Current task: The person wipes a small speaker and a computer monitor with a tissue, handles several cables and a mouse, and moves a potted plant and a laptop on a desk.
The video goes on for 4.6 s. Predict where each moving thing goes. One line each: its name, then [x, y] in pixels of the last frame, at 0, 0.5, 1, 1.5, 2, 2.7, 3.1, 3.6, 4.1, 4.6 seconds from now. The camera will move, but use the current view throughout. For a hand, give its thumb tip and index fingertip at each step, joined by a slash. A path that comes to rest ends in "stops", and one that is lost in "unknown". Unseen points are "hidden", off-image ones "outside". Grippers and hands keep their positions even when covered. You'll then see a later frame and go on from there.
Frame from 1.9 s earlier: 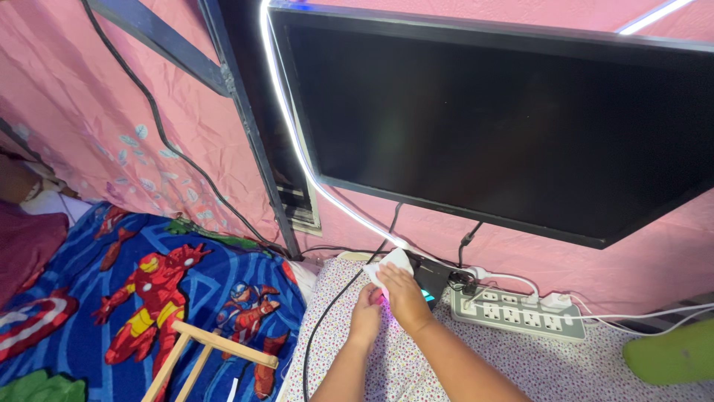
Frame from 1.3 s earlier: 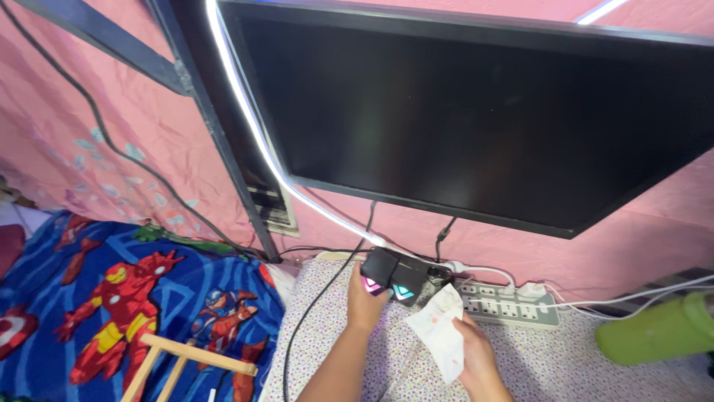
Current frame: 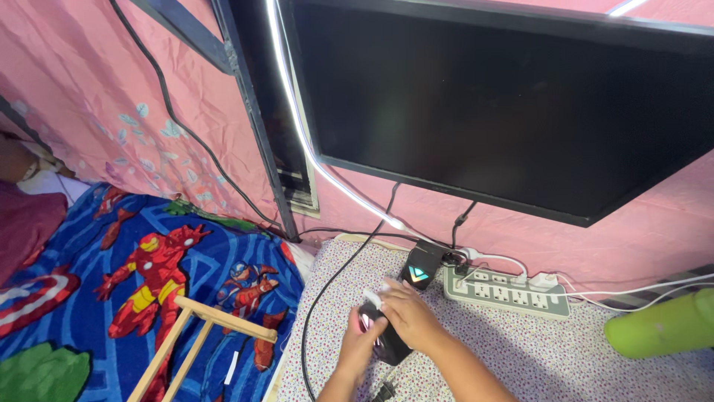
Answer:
small black speaker: [383, 335] [382, 328] [383, 329] [386, 338] [378, 314] [400, 333] [393, 320] stops
white tissue: [374, 297] [371, 299] [409, 330] [408, 332] [378, 315] [378, 302] [397, 286] [396, 307] [419, 338] [414, 353]
left hand: [385, 319]/[375, 306] [399, 344]/[377, 310] [386, 349]/[364, 311] [370, 328]/[381, 328] [376, 325]/[379, 317] [410, 354]/[384, 309] [400, 344]/[378, 301] [395, 340]/[382, 302] [398, 336]/[385, 298] [400, 336]/[387, 297]
right hand: [384, 307]/[377, 299] [383, 303]/[382, 302] [409, 311]/[405, 308] [410, 320]/[399, 321] [384, 334]/[380, 305] [389, 297]/[385, 304] [404, 296]/[405, 292] [412, 326]/[399, 309] [409, 312]/[405, 303] [397, 316]/[391, 310]

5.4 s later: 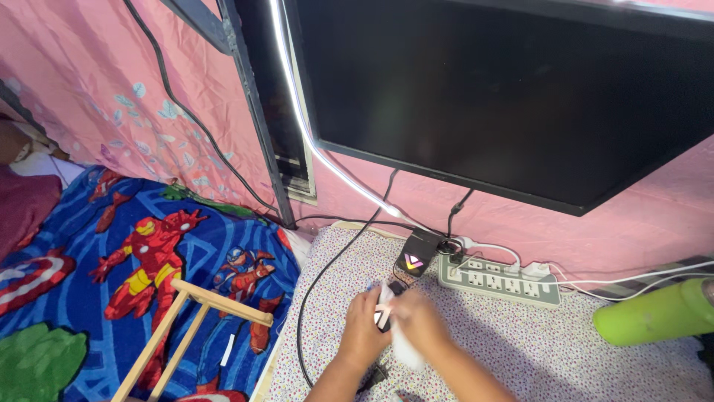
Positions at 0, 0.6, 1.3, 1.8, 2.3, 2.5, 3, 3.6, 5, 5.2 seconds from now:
small black speaker: [387, 308] [363, 275] [356, 259] [363, 255] stops
small black speaker: [416, 252] [416, 252] [424, 248] [421, 281] [432, 326] [432, 327] [433, 331] [434, 328] [393, 304] [395, 307]
white tissue: [400, 337] [448, 309] [440, 290] [442, 321] [460, 310] [404, 325] [427, 321] [451, 302] [408, 295] [408, 287]
left hand: [393, 321]/[379, 287] [351, 267]/[366, 283] [328, 270]/[337, 284] [403, 312]/[383, 271] [424, 361]/[404, 305] [428, 353]/[427, 307] [429, 366]/[415, 309] [424, 356]/[413, 303] [361, 289]/[385, 292] [364, 292]/[388, 293]
right hand: [394, 313]/[391, 307] [456, 274]/[453, 268] [417, 267]/[439, 241] [413, 303]/[430, 262] [458, 286]/[460, 274] [408, 324]/[400, 310] [421, 294]/[415, 289] [457, 276]/[458, 274] [428, 311]/[430, 306] [412, 313]/[411, 321]

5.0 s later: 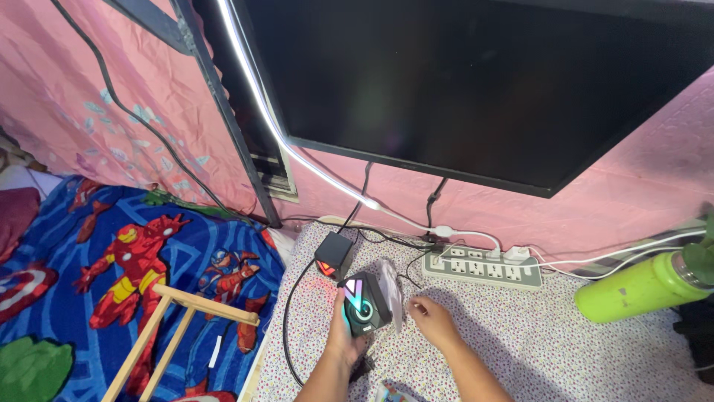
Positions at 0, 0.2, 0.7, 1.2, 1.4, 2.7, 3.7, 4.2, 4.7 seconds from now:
small black speaker: [366, 304] [368, 306] [380, 299] [383, 296] [385, 294] [397, 288] [409, 314] [394, 279] [384, 266]
white tissue: [390, 293] [390, 285] [411, 310] [400, 313] [397, 318] [433, 300] [455, 317] [428, 327] [412, 284]
left hand: [340, 290]/[366, 291] [343, 292]/[369, 292] [366, 290]/[367, 288] [379, 290]/[368, 283] [381, 292]/[370, 284] [385, 281]/[375, 287] [407, 338]/[402, 290] [389, 304]/[392, 259] [367, 323]/[360, 306]
right hand: [411, 307]/[413, 303] [395, 311]/[395, 319] [414, 308]/[416, 306] [402, 327]/[404, 314] [400, 325]/[398, 314] [404, 324]/[399, 315] [458, 304]/[451, 297] [397, 307]/[405, 262] [395, 288]/[413, 261]

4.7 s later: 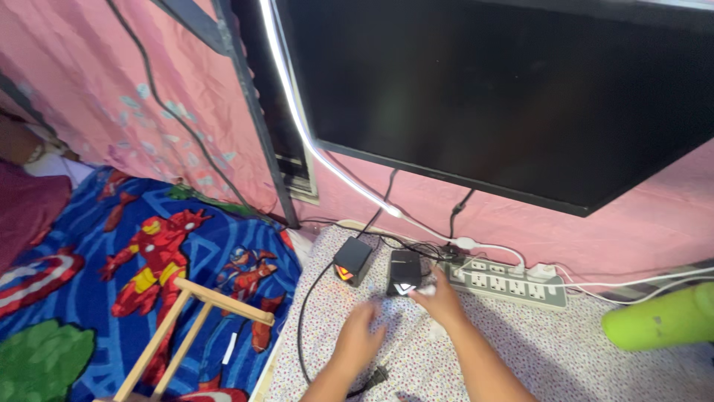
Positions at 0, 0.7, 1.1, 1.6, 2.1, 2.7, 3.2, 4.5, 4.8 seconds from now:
small black speaker: [353, 260] [353, 260] [353, 260] [353, 260] [353, 260] [362, 250] [361, 243] [365, 267] [356, 267]
small black speaker: [404, 274] [402, 287] [402, 287] [402, 287] [402, 287] [402, 287] [402, 287] [385, 233] [385, 233]
white tissue: [428, 293] hidden hidden hidden [404, 320] [372, 242] [369, 237] [390, 239] [374, 230]
black power cord with plug: [303, 306] [303, 306] [303, 306] [303, 306] [341, 342] [293, 283] [263, 303] stops
floral cloth: [513, 348] outside outside outside [534, 379] [534, 379] [389, 320] [418, 321] [404, 328]
colorful tissue pack: outside outside outside [488, 390] hidden hidden hidden hidden hidden
left hand: [382, 330]/[376, 312] outside/[316, 401] outside outside [356, 386]/[339, 374] [291, 290]/[285, 284] [353, 322]/[347, 306] [375, 363]/[377, 358] [382, 363]/[384, 355]
right hand: [411, 295]/[430, 269] outside outside outside/[509, 390] [393, 328]/[406, 319] [363, 261]/[370, 238] [361, 253]/[365, 230] [380, 247]/[391, 236] [359, 278]/[350, 256]

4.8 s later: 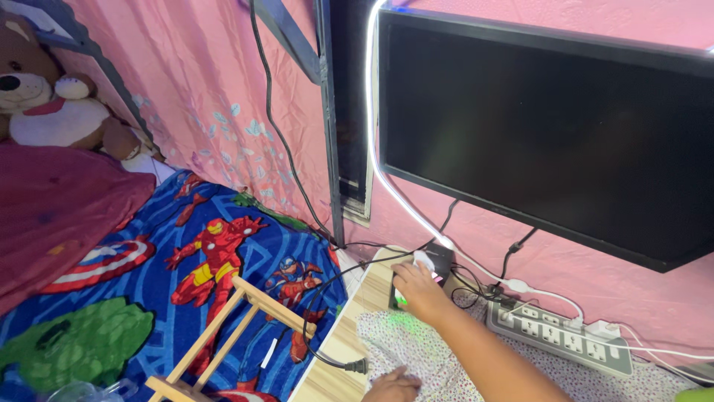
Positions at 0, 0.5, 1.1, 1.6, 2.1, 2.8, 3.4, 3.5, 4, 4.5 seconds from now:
small black speaker: [399, 295] [399, 278] stops
white tissue: [422, 260] [484, 337] hidden hidden hidden outside outside outside outside outside
black power cord with plug: [306, 313] [306, 313] [306, 313] [306, 313] [306, 313] [306, 313] [305, 329] [302, 323] [300, 288] [279, 298]
floral cloth: [441, 369] [550, 392] outside outside outside outside outside outside outside outside
colorful tissue pack: hidden hidden outside outside outside outside [409, 357] stops
left hand: [412, 401]/[416, 394] outside/[415, 387] [442, 385]/[446, 375] outside outside outside [360, 401]/[358, 378] [355, 398]/[353, 365] [345, 359]/[336, 336] [313, 318]/[298, 288]
right hand: [401, 307]/[395, 283] [471, 338]/[481, 336] [531, 366]/[536, 310] [542, 358]/[543, 306] [528, 348]/[538, 321] outside outside outside outside outside

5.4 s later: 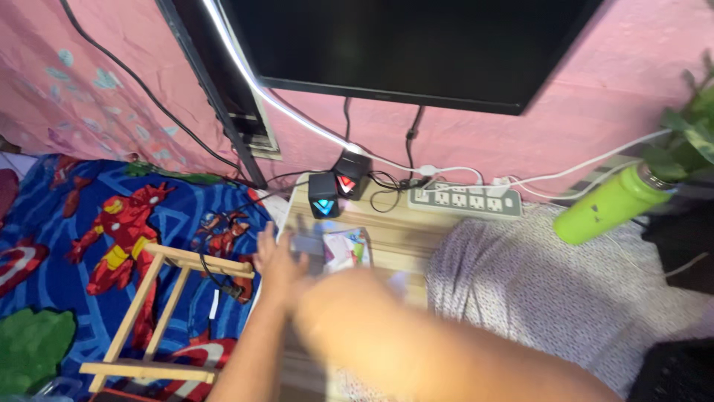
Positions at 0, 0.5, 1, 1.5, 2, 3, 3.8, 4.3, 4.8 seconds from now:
white tissue: [396, 285] [468, 310] [511, 324] [500, 364] [536, 346] [600, 314] [629, 321] [629, 321] hidden
floral cloth: [530, 290] [601, 357] [603, 350] [641, 401] outside outside outside stops
green baby wipes pack: hidden [480, 397] [486, 342] [319, 313] stops
green bottle with plant: [612, 203] [612, 203] [612, 203] [612, 203] [612, 203] [612, 203] [614, 203] [625, 220] [599, 246]
left hand: [305, 256]/[289, 233] [419, 387]/[397, 336] outside/[405, 365] outside/[445, 383] outside/[617, 380] [555, 332]/[532, 288] [565, 264]/[551, 259] [598, 238]/[581, 222] [606, 254]/[587, 219]
right hand: [313, 333]/[299, 309] outside/[502, 376] [498, 328]/[494, 310] [469, 362]/[469, 346] [605, 392]/[601, 367] [598, 284]/[601, 278] [620, 173]/[652, 156] [633, 196]/[664, 183] [594, 233]/[618, 211]

